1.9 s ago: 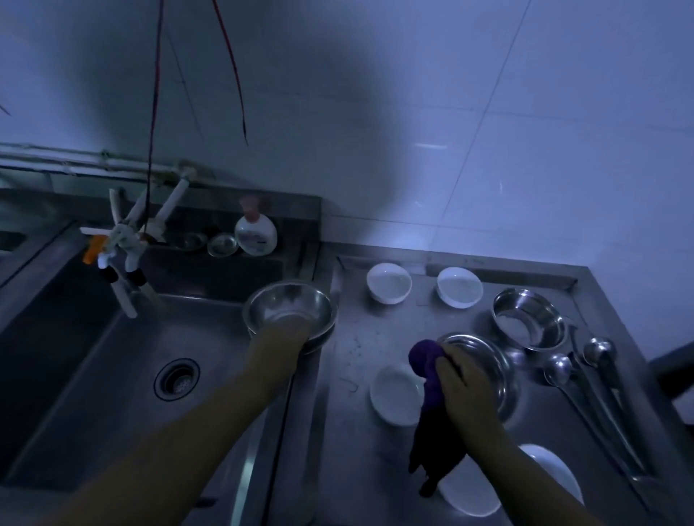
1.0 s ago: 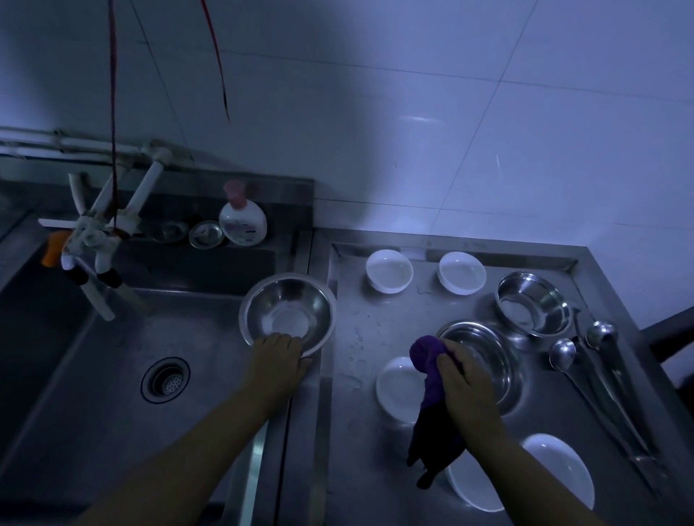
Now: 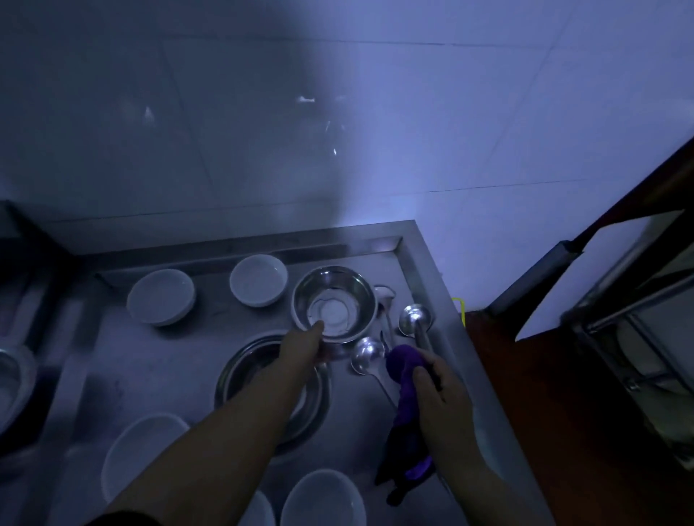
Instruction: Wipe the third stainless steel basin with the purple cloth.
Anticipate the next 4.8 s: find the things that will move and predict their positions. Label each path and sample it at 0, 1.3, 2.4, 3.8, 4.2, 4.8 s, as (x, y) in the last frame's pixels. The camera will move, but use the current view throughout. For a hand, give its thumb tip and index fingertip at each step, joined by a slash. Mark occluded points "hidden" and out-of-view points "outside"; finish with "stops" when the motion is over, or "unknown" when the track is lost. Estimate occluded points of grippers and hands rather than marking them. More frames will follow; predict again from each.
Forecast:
purple cloth: (407, 421) outside hidden hidden hidden hidden
deep stainless steel basin: (334, 304) outside hidden hidden hidden hidden
left hand: (322, 325)/(321, 341) outside unknown
right hand: (415, 372)/(405, 354) outside unknown

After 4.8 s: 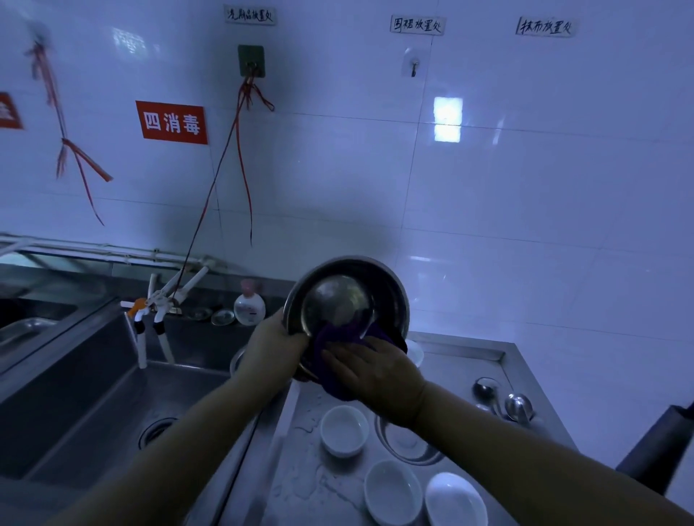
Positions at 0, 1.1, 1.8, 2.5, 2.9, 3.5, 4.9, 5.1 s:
purple cloth: (338, 349) (359, 348) (353, 342) (324, 392) (366, 352) (398, 346) (377, 375) (380, 355)
deep stainless steel basin: (346, 314) (339, 326) (327, 343) (323, 347) (323, 349) (331, 353) (341, 332) (340, 322)
left hand: (304, 339)/(315, 335) (297, 321)/(312, 307) (287, 344)/(315, 315) (293, 323)/(309, 316) (292, 334)/(285, 313) (299, 345)/(308, 356) (297, 307)/(321, 311) (297, 297)/(319, 304)
right hand: (340, 368)/(326, 354) (346, 366)/(343, 366) (363, 368)/(333, 344) (341, 412)/(309, 379) (359, 375)/(359, 381) (383, 340)/(391, 313) (388, 326)/(392, 293) (380, 306)/(384, 272)

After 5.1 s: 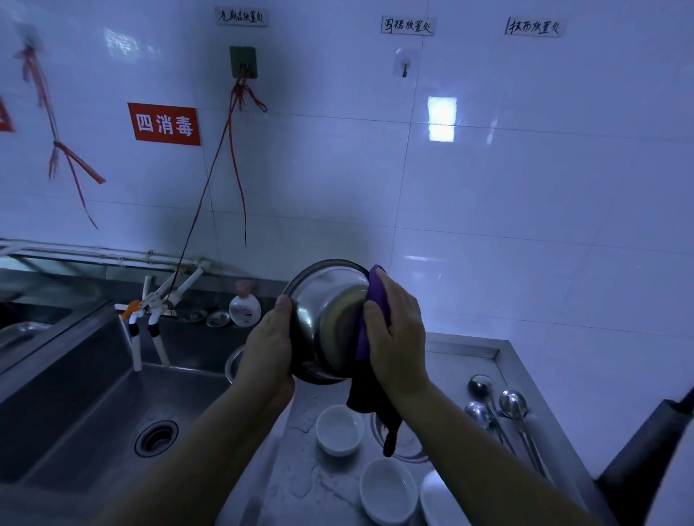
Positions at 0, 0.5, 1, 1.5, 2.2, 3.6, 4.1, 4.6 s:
purple cloth: (371, 352) (359, 309) (376, 340) (386, 342) (388, 348) (408, 382) (399, 390) (400, 391)
deep stainless steel basin: (331, 321) (335, 316) (337, 337) (337, 336) (351, 315) (365, 348) (362, 381) (365, 348)
left hand: (288, 296)/(310, 303) (287, 296)/(315, 302) (295, 303)/(318, 318) (292, 293)/(313, 307) (311, 305)/(343, 304) (331, 315)/(348, 330) (368, 351)/(356, 348) (347, 337)/(326, 318)
right hand: (370, 304)/(374, 271) (332, 353)/(326, 313) (374, 300)/(355, 278) (392, 303)/(370, 276) (375, 349)/(404, 311) (414, 333)/(396, 310) (368, 356)/(358, 349) (376, 384)/(383, 376)

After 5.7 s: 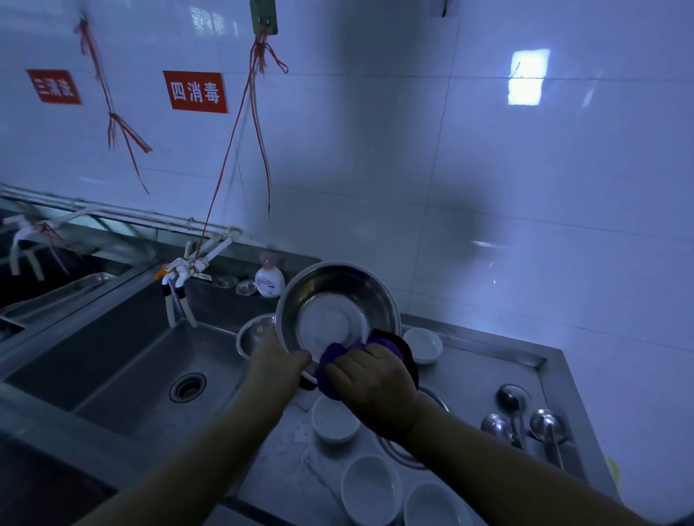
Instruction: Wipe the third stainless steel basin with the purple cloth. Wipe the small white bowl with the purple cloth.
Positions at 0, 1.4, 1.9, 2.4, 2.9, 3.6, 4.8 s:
purple cloth: (363, 356) (317, 372) (311, 374) (336, 382) (386, 415) (409, 417) (316, 332)
deep stainless steel basin: (337, 320) (260, 329) (264, 335) stops
small white bowl: (335, 419) (335, 419) (335, 419) (335, 419) (335, 417) (328, 375) (319, 308)
left hand: (308, 357)/(307, 331) (237, 310)/(234, 319) (235, 322)/(232, 326) (262, 328)/(263, 322) (319, 416)/(310, 425) (305, 374)/(309, 366) (287, 289)/(294, 292)
right hand: (325, 372)/(334, 376) (314, 374)/(313, 357) (312, 372)/(313, 359) (339, 371)/(341, 361) (388, 407)/(388, 392) (405, 408)/(403, 394) (273, 358)/(287, 323)

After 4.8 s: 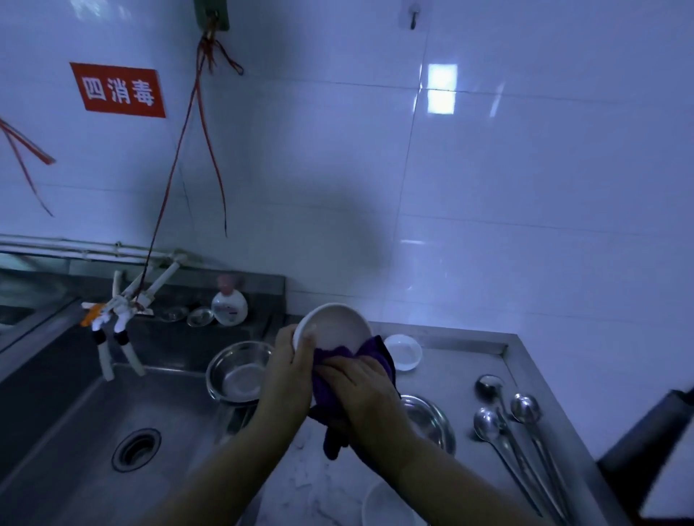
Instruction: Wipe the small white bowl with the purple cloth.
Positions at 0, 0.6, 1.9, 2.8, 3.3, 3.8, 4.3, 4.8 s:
purple cloth: (349, 371) (375, 344) (378, 338) (367, 339) (360, 355) (354, 370) (364, 339) (348, 393)
small white bowl: (333, 339) (336, 340) (337, 339) (349, 311) (339, 336) (328, 364) (326, 385) (333, 357)
left hand: (309, 327)/(316, 329) (321, 311)/(335, 303) (328, 317)/(346, 297) (344, 324)/(334, 294) unknown
right hand: (305, 412)/(314, 366) (349, 374)/(344, 366) (358, 357)/(352, 357) (329, 356)/(338, 339) unknown

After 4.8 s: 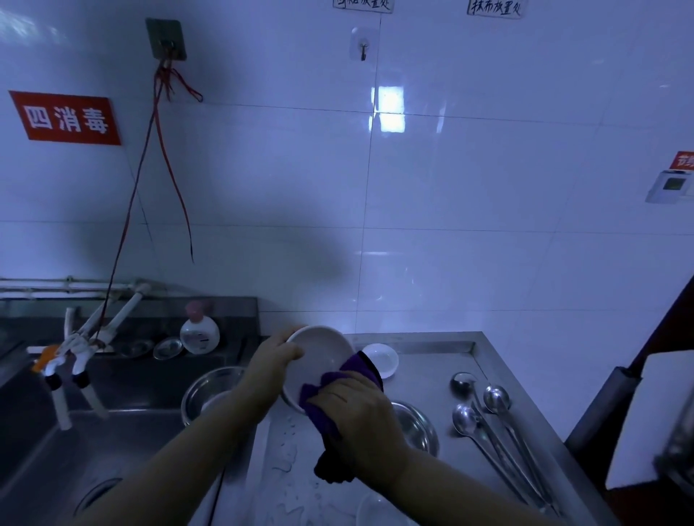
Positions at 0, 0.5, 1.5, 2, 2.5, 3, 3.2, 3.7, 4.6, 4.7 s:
purple cloth: (336, 401) (383, 424) (370, 373) (374, 365) (382, 365) (353, 325) (357, 325) (376, 320) (354, 380) (342, 387)
small white bowl: (319, 368) (323, 390) (351, 357) (345, 344) (343, 340) (334, 336) (322, 319) (328, 323) (325, 376) (312, 383)
left hand: (308, 348)/(315, 338) (307, 399)/(311, 388) (344, 363)/(357, 348) (325, 345)/(341, 338) (322, 337)/(338, 328) (336, 334)/(347, 326) (328, 325)/(343, 315) (328, 328)/(343, 319) (311, 361)/(329, 355) (302, 371)/(318, 365)
right hand: (307, 416)/(309, 404) (351, 394)/(338, 377) (375, 316)/(357, 300) (379, 330)/(380, 317) (383, 340)/(379, 326) (352, 321)/(348, 295) (339, 345)/(341, 311) (357, 330)/(353, 301) (346, 326)/(327, 316) (329, 333)/(313, 329)

